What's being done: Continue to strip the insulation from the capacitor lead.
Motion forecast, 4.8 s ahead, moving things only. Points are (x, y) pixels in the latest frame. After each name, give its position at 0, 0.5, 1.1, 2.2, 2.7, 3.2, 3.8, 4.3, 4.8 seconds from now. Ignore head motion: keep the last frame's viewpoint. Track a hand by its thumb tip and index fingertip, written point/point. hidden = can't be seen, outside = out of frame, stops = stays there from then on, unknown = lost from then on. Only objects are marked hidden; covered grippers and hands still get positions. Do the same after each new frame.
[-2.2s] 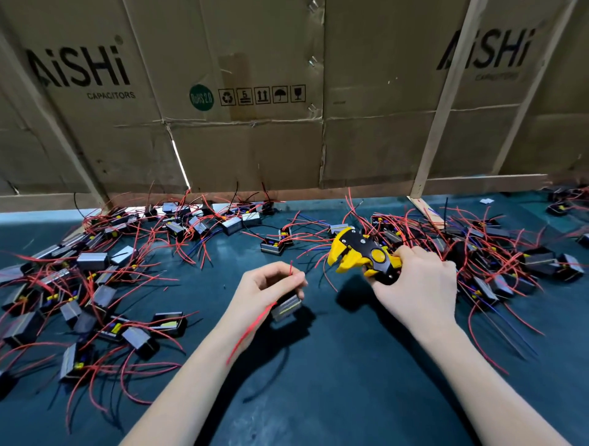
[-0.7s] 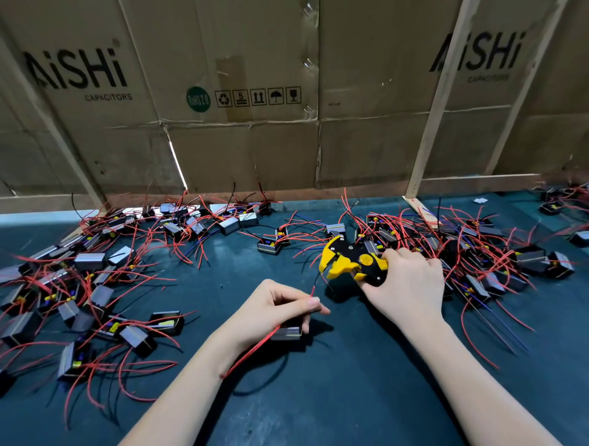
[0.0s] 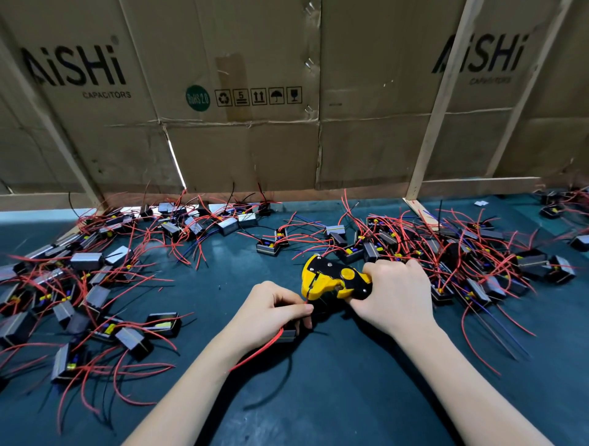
yellow and black wire stripper: (333, 279) (358, 253) (360, 244) (384, 241) (373, 245) (380, 238) (350, 254) (336, 259) (337, 261)
black capacitor with wire leads: (286, 334) (318, 309) hidden (335, 245) stops
black capacitor with wire leads: (267, 247) (267, 247) (267, 247) (261, 290) (260, 281) (285, 310) (286, 308) (292, 318) (291, 316)
left hand: (312, 308)/(309, 329) (298, 286)/(306, 268) (211, 266)/(205, 243) (257, 257)/(257, 271) (251, 253)/(240, 248) (296, 285)/(308, 280) (297, 277)/(300, 282) (303, 280)/(304, 289) (304, 278)/(305, 286)
right hand: (350, 300)/(372, 294) (362, 274)/(387, 274) (339, 270)/(341, 303) (351, 258)/(353, 270) (341, 273)/(356, 281) (349, 261)/(369, 281) (359, 276)/(389, 266) (355, 291)/(378, 269) (358, 284)/(376, 279)

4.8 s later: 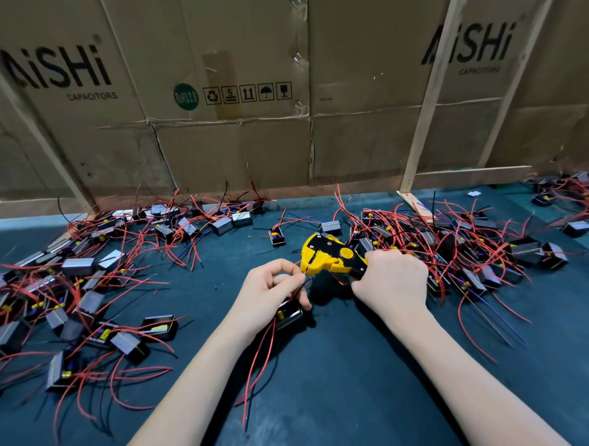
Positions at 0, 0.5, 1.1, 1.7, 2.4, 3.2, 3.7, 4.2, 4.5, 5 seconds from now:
yellow and black wire stripper: (332, 257) (340, 258) (339, 261) (333, 261) (364, 235) (387, 217) (404, 228) (382, 226) (373, 228) (334, 251)
black capacitor with wire leads: (288, 313) (286, 312) (290, 317) (300, 320) (288, 327) (347, 285) (351, 256) (351, 256) (351, 256) hidden
black capacitor with wire leads: (276, 236) (276, 236) (276, 236) (276, 236) (276, 236) (276, 236) (276, 236) (274, 277) (273, 279) (279, 293)
left hand: (300, 274)/(301, 283) (294, 281)/(298, 284) (301, 287)/(304, 294) (305, 283)/(310, 295) (315, 292)/(313, 303) (254, 255)/(246, 231) (259, 251)/(256, 229) (245, 256)/(241, 246) (242, 276)/(252, 262) (294, 276)/(293, 282)
right hand: (354, 278)/(372, 273) (359, 282)/(380, 262) (356, 283)/(378, 264) (360, 287)/(374, 263) (371, 253)/(393, 259) (362, 242)/(365, 282) (375, 232)/(368, 262) (359, 243)/(361, 273) (350, 250)/(355, 273) (324, 281)/(343, 287)

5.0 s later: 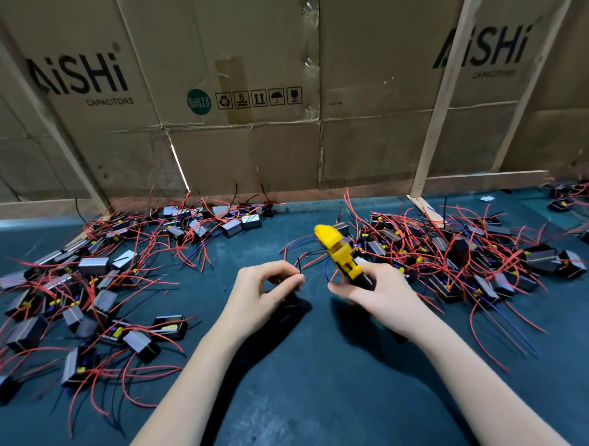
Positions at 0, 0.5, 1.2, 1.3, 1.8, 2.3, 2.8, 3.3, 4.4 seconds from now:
yellow and black wire stripper: (342, 255) (349, 258) (346, 267) (347, 265) (358, 258) (351, 259) (346, 261) (346, 262) (423, 220)
black capacitor with wire leads: (287, 296) (288, 317) (288, 322) (289, 323) (296, 320) (295, 310) (297, 312) (297, 314) (364, 269)
left hand: (302, 279)/(301, 286) (308, 284)/(308, 296) (307, 290)/(308, 301) (308, 288)/(309, 288) (314, 302)/(316, 300) (307, 284)/(306, 300) (305, 284)/(303, 301) (310, 283)/(306, 302) (283, 274)/(286, 242)
right hand: (332, 285)/(352, 291) (361, 278)/(382, 267) (356, 281)/(378, 279) (359, 280)/(381, 279) (365, 275)/(389, 271) (367, 282)/(390, 268) (363, 287)/(383, 275) (358, 282)/(379, 285) (395, 228)/(395, 251)

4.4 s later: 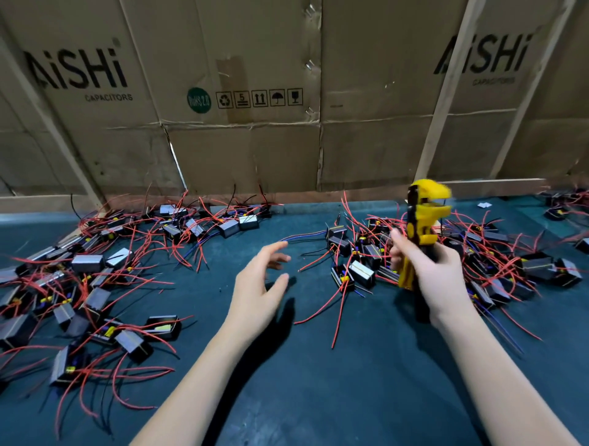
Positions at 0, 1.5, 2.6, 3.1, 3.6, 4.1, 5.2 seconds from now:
yellow and black wire stripper: (421, 225) (373, 244) (352, 265) (385, 239) (354, 255) (364, 254) (354, 264)
black capacitor with wire leads: hidden hidden (253, 273) (263, 286) (258, 294) (275, 293) (281, 304)
left hand: (279, 276)/(283, 243) (195, 244)/(199, 246) (255, 276)/(263, 262) (261, 280)/(254, 280) (273, 294)/(279, 286) (285, 283)/(292, 279) (303, 293)/(312, 293)
right hand: (393, 232)/(393, 255) (348, 263)/(343, 285) (326, 286)/(334, 297) (363, 256)/(362, 281) (343, 277)/(363, 288) (353, 272)/(375, 273) (365, 283)/(394, 264)

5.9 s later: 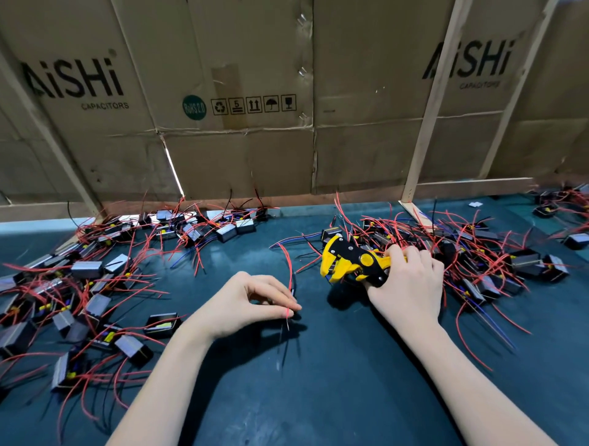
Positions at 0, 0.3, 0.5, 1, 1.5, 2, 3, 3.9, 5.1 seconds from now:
yellow and black wire stripper: (352, 262) (347, 262) (346, 262) (347, 263) (343, 269) (344, 269) (345, 267) (355, 264) (347, 263)
black capacitor with wire leads: (276, 311) hidden hidden hidden hidden hidden hidden (278, 323) (277, 281)
left hand: (291, 313)/(299, 307) (310, 295)/(313, 309) (299, 291)/(298, 310) (303, 299)/(297, 315) (303, 304)/(299, 321) (299, 302)/(302, 312) (308, 294)/(306, 304) (293, 328)/(305, 319) (289, 267)/(285, 285)
right hand: (371, 289)/(393, 263) (370, 288)/(390, 262) (369, 288)/(389, 262) (370, 289)/(391, 266) (358, 287)/(379, 277) (353, 285)/(377, 275) (360, 286)/(383, 273) (366, 283)/(392, 271) (357, 281)/(381, 271)

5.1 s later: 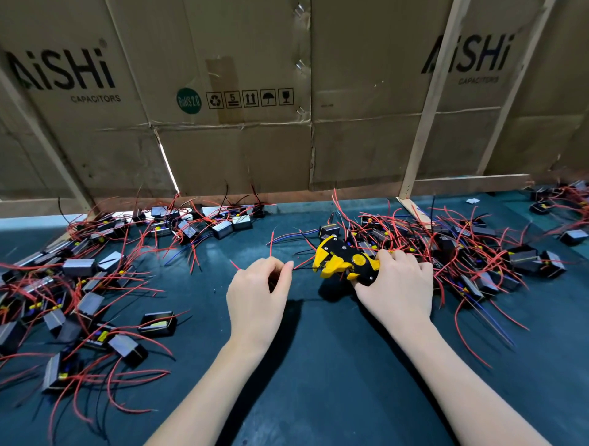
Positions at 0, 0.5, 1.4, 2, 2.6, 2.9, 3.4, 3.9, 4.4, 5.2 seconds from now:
yellow and black wire stripper: (345, 260) (344, 259) (350, 260) (351, 260) (364, 251) (369, 241) (367, 243) (366, 244) (366, 245) (359, 249)
black capacitor with wire leads: (274, 279) (284, 283) (290, 296) (288, 298) (302, 269) stops
black capacitor with wire leads: (110, 262) (110, 262) (110, 262) (110, 262) (110, 262) (111, 261) (111, 260) (119, 261) (190, 255) (287, 320)
left hand: (287, 264)/(283, 282) (291, 260)/(284, 282) (306, 287)/(294, 297) (306, 286)/(294, 296) (261, 261)/(258, 226) (117, 289)/(126, 273) (120, 283)/(117, 261) (89, 240)/(88, 238) (170, 228)/(172, 226) (304, 291)/(305, 293)
right hand: (355, 278)/(379, 268) (350, 273)/(376, 271) (364, 282)/(388, 272) (356, 273)/(383, 275) (369, 269)/(395, 268) (368, 257)/(396, 261) (368, 259)/(393, 263) (366, 261)/(393, 265) (363, 260)/(393, 265) (361, 267)/(389, 266)

